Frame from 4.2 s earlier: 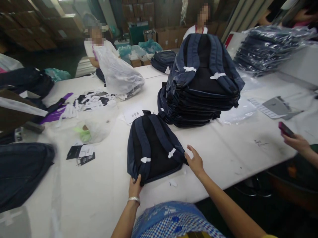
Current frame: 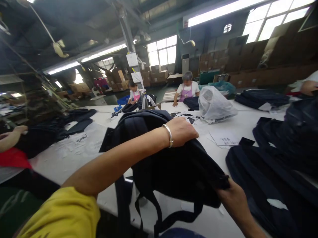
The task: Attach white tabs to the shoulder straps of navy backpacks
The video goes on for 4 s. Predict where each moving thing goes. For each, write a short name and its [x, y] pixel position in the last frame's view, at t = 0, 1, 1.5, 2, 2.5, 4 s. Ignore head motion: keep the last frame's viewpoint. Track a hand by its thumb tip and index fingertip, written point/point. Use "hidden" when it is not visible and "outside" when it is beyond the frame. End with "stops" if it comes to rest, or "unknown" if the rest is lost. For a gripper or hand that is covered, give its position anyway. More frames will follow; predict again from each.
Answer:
navy backpack: [166, 162] [190, 185] [200, 187] [202, 187] [199, 186] [189, 182]
left hand: [189, 138]/[191, 142] [185, 201]/[179, 201] [199, 168]/[194, 161] [207, 172]/[201, 171] [214, 182]/[205, 176] [211, 184]/[207, 179]
right hand: [209, 179]/[211, 173] [197, 200]/[194, 203] [200, 148]/[199, 153] [200, 140]/[199, 143] [199, 145]/[197, 146] [220, 202]/[220, 201]

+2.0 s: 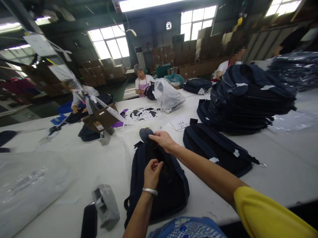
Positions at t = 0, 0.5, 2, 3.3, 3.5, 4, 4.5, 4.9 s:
navy backpack: [158, 182] [159, 179] [155, 176] [154, 177] [155, 178] stops
left hand: [163, 162]/[159, 163] [172, 167]/[167, 164] [173, 168]/[170, 165] [172, 178]/[170, 175] [166, 183]/[165, 176] [170, 185]/[169, 181] [177, 185]/[175, 186] [176, 188]/[175, 189]
right hand: [148, 136]/[150, 138] [151, 139]/[151, 141] [180, 181]/[181, 179] unknown

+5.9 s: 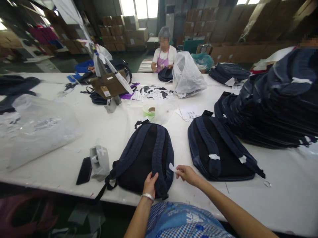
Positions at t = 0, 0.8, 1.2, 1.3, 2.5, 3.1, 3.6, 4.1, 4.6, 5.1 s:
white paper tab: [172, 168] [151, 172] [150, 172] [150, 172] [153, 171] [154, 171] [154, 170] [153, 171] stops
left hand: [159, 172]/[157, 171] [159, 172]/[157, 172] [158, 173]/[157, 172] [157, 173]/[157, 172] [152, 173]/[153, 171] [151, 173]/[151, 170] [151, 173]/[153, 173] [149, 171]/[150, 172] stops
right hand: [176, 171]/[175, 174] [161, 173]/[161, 175] [162, 172]/[162, 170] [163, 170]/[163, 169] [155, 170]/[155, 171] [154, 172]/[156, 173] stops

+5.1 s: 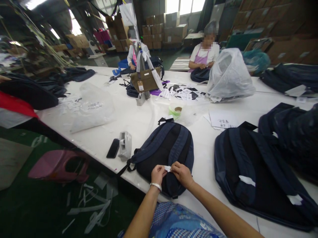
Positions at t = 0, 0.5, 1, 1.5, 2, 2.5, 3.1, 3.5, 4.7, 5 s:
navy backpack: [165, 156] [165, 156] [165, 156] [165, 156] [162, 156] [144, 156] [145, 156] [148, 154] [157, 152] [161, 155]
white paper tab: [167, 169] [171, 169] [176, 170] [172, 171] stops
white paper tab: hidden hidden hidden hidden [205, 152] hidden hidden hidden [205, 184] [205, 184]
left hand: [166, 166]/[165, 168] [167, 165]/[167, 165] [173, 169]/[172, 169] [162, 173]/[163, 171] [137, 163]/[136, 160] [149, 129]/[155, 128] [142, 135]/[143, 135] [136, 140]/[136, 142] [148, 145]/[152, 144] [149, 148]/[152, 147]
right hand: [173, 170]/[171, 173] [177, 169]/[177, 168] [178, 170]/[177, 172] [201, 155]/[204, 160] [203, 154]/[204, 153] [156, 133]/[149, 132] [145, 115]/[143, 118] [144, 115]/[144, 117] [139, 154]/[139, 155] [140, 161]/[141, 161]

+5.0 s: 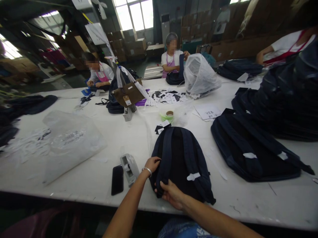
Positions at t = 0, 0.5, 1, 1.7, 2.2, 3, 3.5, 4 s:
navy backpack: [180, 165] [188, 169] [188, 167] [190, 167] [191, 168] [188, 167] [183, 170] [186, 170]
left hand: [160, 162]/[162, 160] [165, 169]/[166, 170] [168, 181]/[165, 179] [158, 170]/[159, 173] [158, 169]/[159, 173] [167, 181]/[165, 180] [168, 183]/[165, 181] [171, 183]/[167, 181]
right hand: [160, 182]/[160, 180] [165, 192]/[165, 195] [163, 195]/[161, 198] [164, 174]/[163, 177] [162, 178]/[162, 177] [168, 173]/[167, 173] [182, 167]/[180, 167] [216, 164]/[215, 162]

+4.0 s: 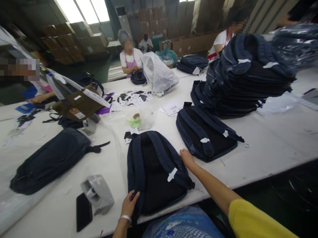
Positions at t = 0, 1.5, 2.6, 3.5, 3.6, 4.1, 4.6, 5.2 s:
left hand: [141, 192]/[138, 191] [131, 200]/[135, 193] [128, 195]/[130, 190] [124, 199]/[128, 195] [124, 197]/[127, 193] [126, 194]/[128, 194] [125, 192]/[128, 194] [123, 193]/[127, 193]
right hand: [181, 156]/[180, 156] [139, 195]/[139, 195] [133, 191]/[133, 193] [130, 192]/[132, 193] [130, 192]/[132, 193] [128, 195]/[131, 192] [129, 193]/[130, 195] [128, 194]/[129, 195]

